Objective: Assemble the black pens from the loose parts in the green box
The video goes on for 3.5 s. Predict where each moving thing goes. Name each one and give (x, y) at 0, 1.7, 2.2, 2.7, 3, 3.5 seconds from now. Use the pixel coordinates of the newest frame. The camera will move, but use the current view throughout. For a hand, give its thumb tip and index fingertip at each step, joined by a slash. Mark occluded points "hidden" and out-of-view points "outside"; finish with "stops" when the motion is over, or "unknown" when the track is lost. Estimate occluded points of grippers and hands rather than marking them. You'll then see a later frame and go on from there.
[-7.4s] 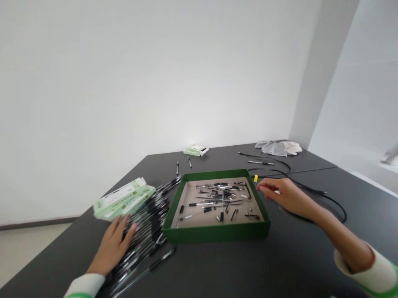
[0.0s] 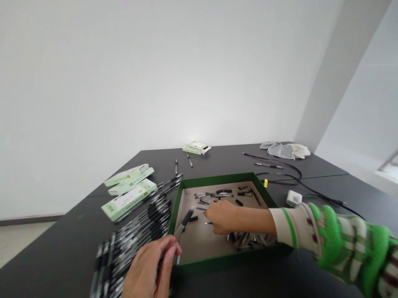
clear pen barrel with black grip: hidden (201, 248) (199, 245) (199, 241) stops
black ink refill: (210, 223) (252, 223) (261, 215) (261, 218) (257, 214) (257, 213)
right hand: (217, 228)/(214, 221) (277, 200)/(262, 209) (289, 192)/(274, 200) (283, 192)/(273, 202) (281, 182)/(272, 194) (281, 183)/(272, 195)

